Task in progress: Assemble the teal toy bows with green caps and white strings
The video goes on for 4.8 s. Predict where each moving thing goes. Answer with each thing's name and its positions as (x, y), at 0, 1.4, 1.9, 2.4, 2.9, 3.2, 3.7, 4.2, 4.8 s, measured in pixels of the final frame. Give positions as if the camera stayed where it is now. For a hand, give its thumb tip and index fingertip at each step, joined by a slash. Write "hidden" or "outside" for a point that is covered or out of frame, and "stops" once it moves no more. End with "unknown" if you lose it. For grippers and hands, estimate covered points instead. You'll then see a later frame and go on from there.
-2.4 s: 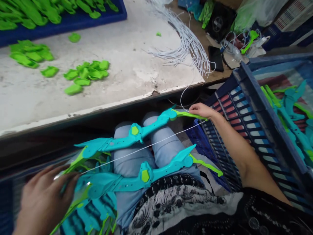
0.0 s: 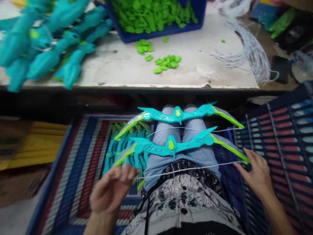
teal and green toy bow: (171, 145) (172, 149) (171, 150) (167, 162) (169, 168) (166, 169) (146, 154) (155, 165) (165, 169)
white string: (188, 169) (171, 158) (170, 159) (169, 167) (165, 173) (156, 162) (167, 174) (166, 169) (171, 167)
left hand: (116, 176)/(115, 181) (91, 143)/(99, 144) (92, 142)/(99, 144) (91, 148)/(101, 142) (95, 157)/(103, 151) (97, 153)/(104, 149) (69, 155)/(77, 156) (71, 159)/(86, 154) (82, 154)/(89, 151)
right hand: (236, 159)/(242, 146) (166, 152)/(164, 143) (165, 153)/(164, 144) (157, 148)/(152, 141) (89, 153)/(100, 151) (99, 84)/(105, 86) (88, 160)/(88, 163) (80, 152)/(71, 157) (85, 150)/(88, 153)

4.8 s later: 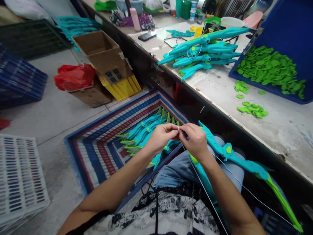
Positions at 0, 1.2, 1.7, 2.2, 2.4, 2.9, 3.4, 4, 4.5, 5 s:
teal and green toy bow: (228, 150) (228, 150) (228, 150) (235, 154) (232, 158) (231, 155) (231, 152) (230, 152) (234, 155) (226, 152)
teal and green toy bow: (211, 193) (211, 181) stops
white string: (240, 183) (243, 186) (244, 183) (278, 187) (247, 168) (253, 172) (231, 153) (230, 154) (228, 156) (210, 141)
white string: (205, 192) (182, 181) stops
left hand: (182, 132)/(182, 131) (164, 146)/(164, 144) (197, 148)/(197, 150) (224, 149)/(230, 144) (229, 147)/(230, 149) (224, 136)/(218, 139) (204, 110)/(201, 112) (203, 110)/(201, 111) (201, 116)/(196, 115) (194, 122)/(191, 121)
right hand: (181, 129)/(178, 131) (214, 158)/(215, 158) (216, 158)/(215, 157) (219, 151)/(217, 141) (225, 155)/(219, 145) (227, 157)/(220, 149) (226, 156)/(220, 149) (225, 157)/(220, 149) (218, 135)/(215, 130) (193, 119)/(194, 121)

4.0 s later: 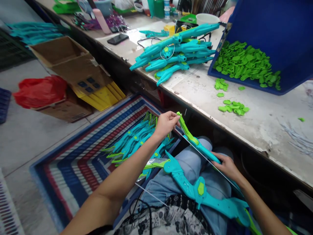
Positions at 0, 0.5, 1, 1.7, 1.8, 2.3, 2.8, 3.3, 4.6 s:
teal and green toy bow: (214, 158) (214, 165) (207, 164) (216, 168) (216, 168) (217, 169) (218, 169) (217, 171) (219, 171)
white string: (210, 164) (207, 169) (190, 152) (217, 179) (217, 177) (217, 180) (223, 186) (229, 199) (173, 150)
left hand: (181, 116)/(179, 117) (176, 125)/(173, 123) (171, 132)/(169, 130) (167, 122)/(166, 121) (166, 120)/(164, 121) (169, 125)/(167, 126) (172, 127)/(172, 126) (170, 133)/(170, 134) (158, 140)/(160, 137)
right hand: (212, 161)/(207, 153) (200, 142)/(197, 136) (170, 128)/(171, 131) (169, 133)/(168, 135) (171, 130)/(170, 131) (170, 125)/(164, 120) (171, 125)/(168, 126) (171, 132)/(168, 134) (183, 146)/(182, 143)

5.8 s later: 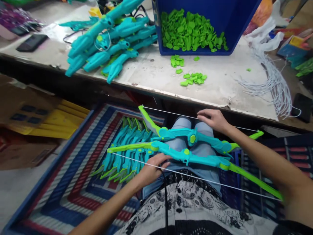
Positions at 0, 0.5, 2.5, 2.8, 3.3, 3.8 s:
teal and green toy bow: (193, 138) (194, 135) (129, 153) (135, 152) (132, 152) (131, 149)
teal and green toy bow: (186, 156) (188, 154) (135, 151) (141, 150) stops
white string: (198, 119) (204, 120) (114, 156) (122, 154) (119, 154) hidden
white string: (193, 177) (180, 152) (116, 156) (123, 155) hidden hidden
left hand: (170, 161)/(173, 158) (127, 193)/(140, 189) (131, 156)/(127, 158) (136, 154)/(133, 156) (132, 154)/(129, 153) (131, 151)/(126, 152)
right hand: (196, 119)/(195, 118) (198, 160)/(190, 153) (165, 129)/(163, 126) (164, 125)/(164, 125) unknown

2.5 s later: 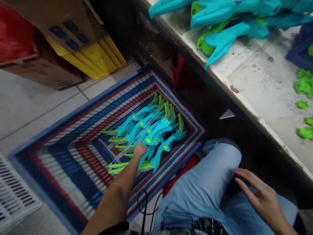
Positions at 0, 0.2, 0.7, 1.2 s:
teal and green toy bow: (149, 140) (154, 139) (151, 137) (150, 133)
left hand: (150, 145)/(144, 142) (154, 143)/(150, 141) (149, 139)/(146, 135) (150, 135)/(144, 132)
right hand: (239, 182)/(234, 173) (233, 169)/(229, 164) unknown

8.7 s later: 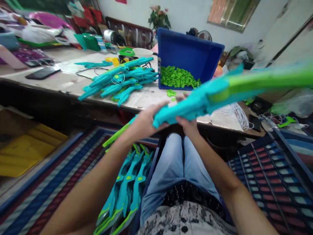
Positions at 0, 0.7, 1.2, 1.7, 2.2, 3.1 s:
teal and green toy bow: (169, 114) (176, 140) (179, 144) (181, 143) (185, 143) (184, 142)
teal and green toy bow: (179, 117) (191, 164) (195, 158) stops
green plastic cap: hidden hidden hidden (188, 116) (191, 121) (184, 142)
left hand: (169, 125)/(168, 100) (173, 144)/(177, 136) (182, 156)/(189, 148) (181, 151)/(181, 142) (186, 140)/(184, 136) (187, 139)/(184, 140)
right hand: (171, 109)/(170, 99) (182, 167)/(180, 164) (187, 117)/(184, 117) (186, 116)/(188, 116) (191, 123)/(190, 122) (184, 144)/(183, 136)

